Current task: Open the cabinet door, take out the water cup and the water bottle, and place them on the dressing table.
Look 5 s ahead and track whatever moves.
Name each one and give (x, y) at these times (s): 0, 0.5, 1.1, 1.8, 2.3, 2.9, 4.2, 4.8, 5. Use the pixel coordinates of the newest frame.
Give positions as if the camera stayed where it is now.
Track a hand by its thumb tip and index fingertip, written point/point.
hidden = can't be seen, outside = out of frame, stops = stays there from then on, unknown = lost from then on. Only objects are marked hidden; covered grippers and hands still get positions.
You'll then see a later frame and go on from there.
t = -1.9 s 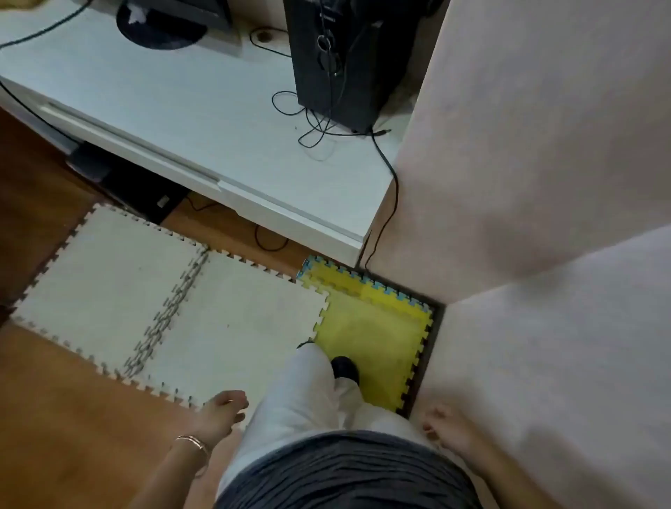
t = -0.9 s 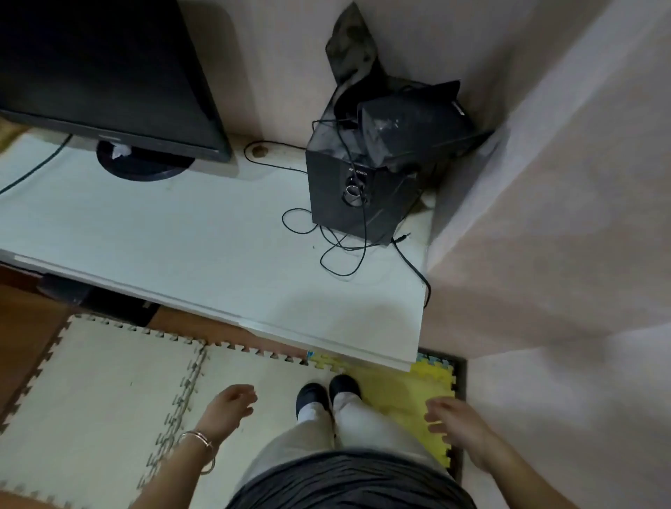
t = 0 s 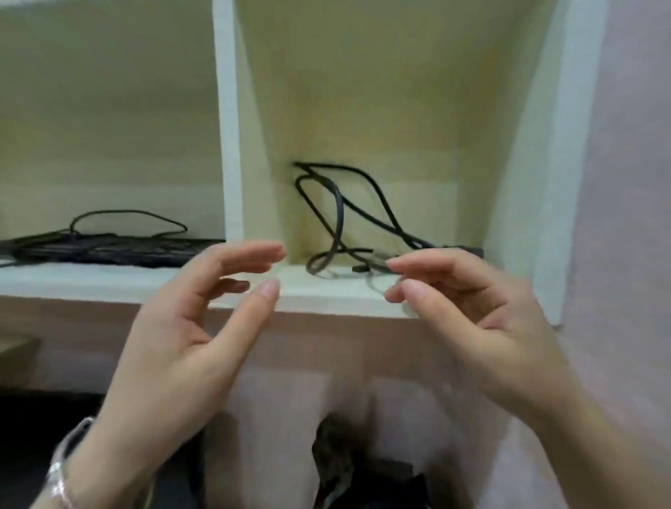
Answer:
left hand: (276, 288)/(295, 249) outside outside outside unknown
right hand: (408, 292)/(382, 277) outside outside outside outside outside outside outside outside

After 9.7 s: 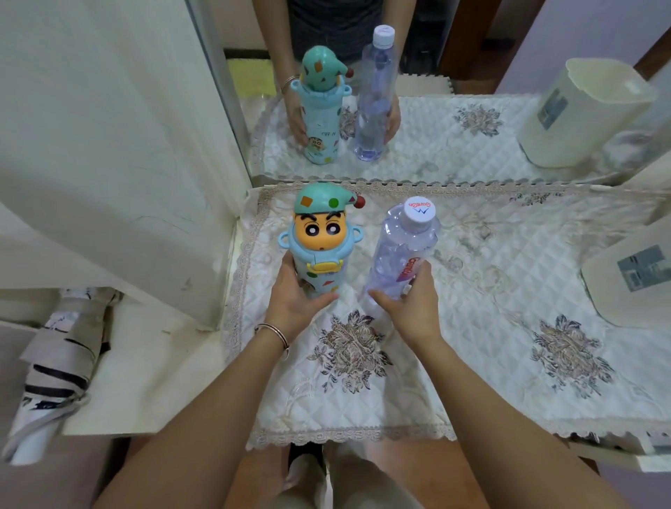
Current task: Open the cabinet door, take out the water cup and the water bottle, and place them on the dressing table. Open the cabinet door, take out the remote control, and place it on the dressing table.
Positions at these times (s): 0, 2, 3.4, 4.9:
left hand: (338, 294)/(310, 251) outside unknown
right hand: (368, 290)/(396, 262) outside unknown

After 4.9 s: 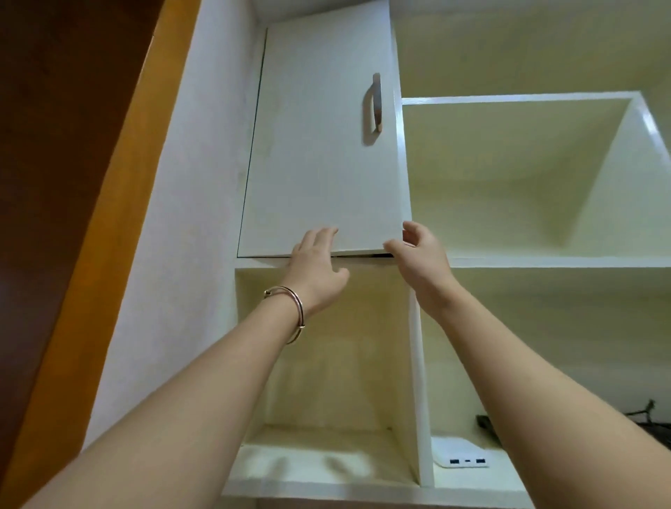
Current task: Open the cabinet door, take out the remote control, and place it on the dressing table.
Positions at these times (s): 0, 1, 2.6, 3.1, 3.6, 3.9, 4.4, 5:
white cabinet door with metal handle: (323, 136) (285, 85) (206, 121) (206, 121) (206, 121) (206, 121) (206, 121) hidden
red and white remote control: hidden hidden (278, 255) (285, 253) (291, 251) (295, 250) (314, 230) outside
black remote control: hidden (317, 252) (317, 252) (324, 254) (332, 253) (338, 245) (386, 232) outside
left hand: (341, 267)/(336, 226) (298, 202)/(302, 115) (284, 226)/(284, 237) (282, 252)/(275, 262) (296, 252)/(279, 261) (302, 232)/(295, 245) (291, 217)/(308, 231) outside
right hand: (388, 241)/(394, 220) (364, 150)/(342, 134) (348, 218)/(337, 214) (305, 260)/(320, 270) (315, 248)/(320, 256) (328, 231)/(327, 233) (389, 201)/(393, 213) unknown

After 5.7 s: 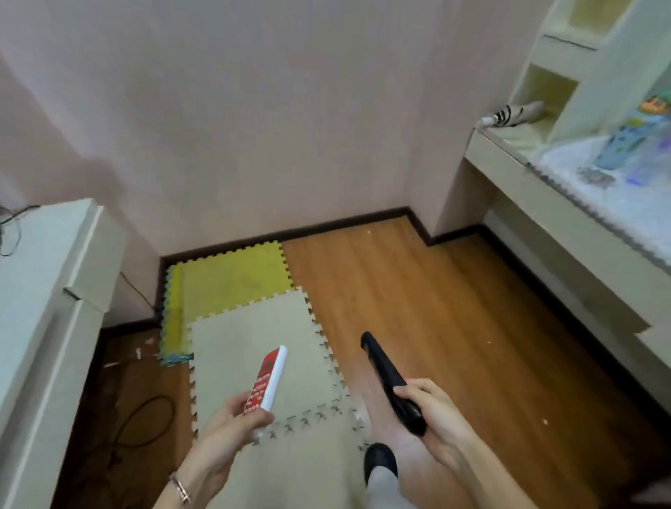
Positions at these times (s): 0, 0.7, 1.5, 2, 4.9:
red and white remote control: (265, 386) (450, 251) (633, 174) outside hidden
black remote control: (393, 383) (556, 298) outside outside hidden
left hand: (276, 420)/(277, 406) (457, 267)/(450, 261) (640, 171)/(619, 171) outside/(663, 190) outside
right hand: (393, 396)/(395, 393) (551, 312)/(565, 299) (667, 210)/outside outside (309, 419)/(310, 420)

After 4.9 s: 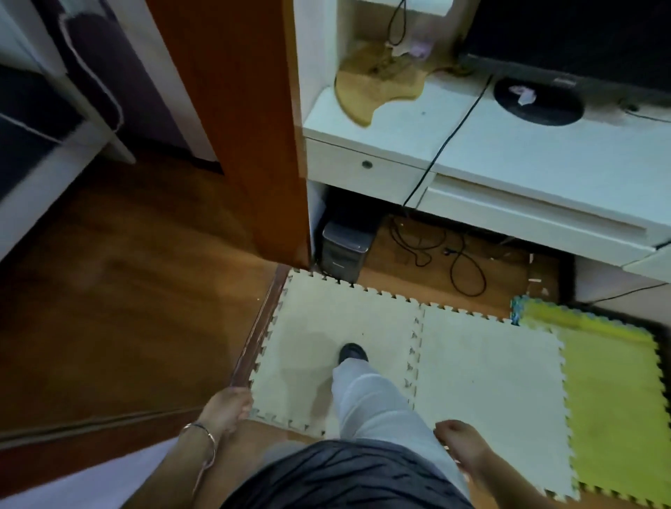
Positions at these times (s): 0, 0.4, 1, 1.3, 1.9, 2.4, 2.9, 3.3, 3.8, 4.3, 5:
left hand: (247, 395)/(254, 399) (285, 296)/(291, 294) (332, 152)/(335, 157) outside unknown
right hand: (442, 439)/(444, 442) (458, 284)/(454, 282) (438, 208)/(434, 212) outside unknown

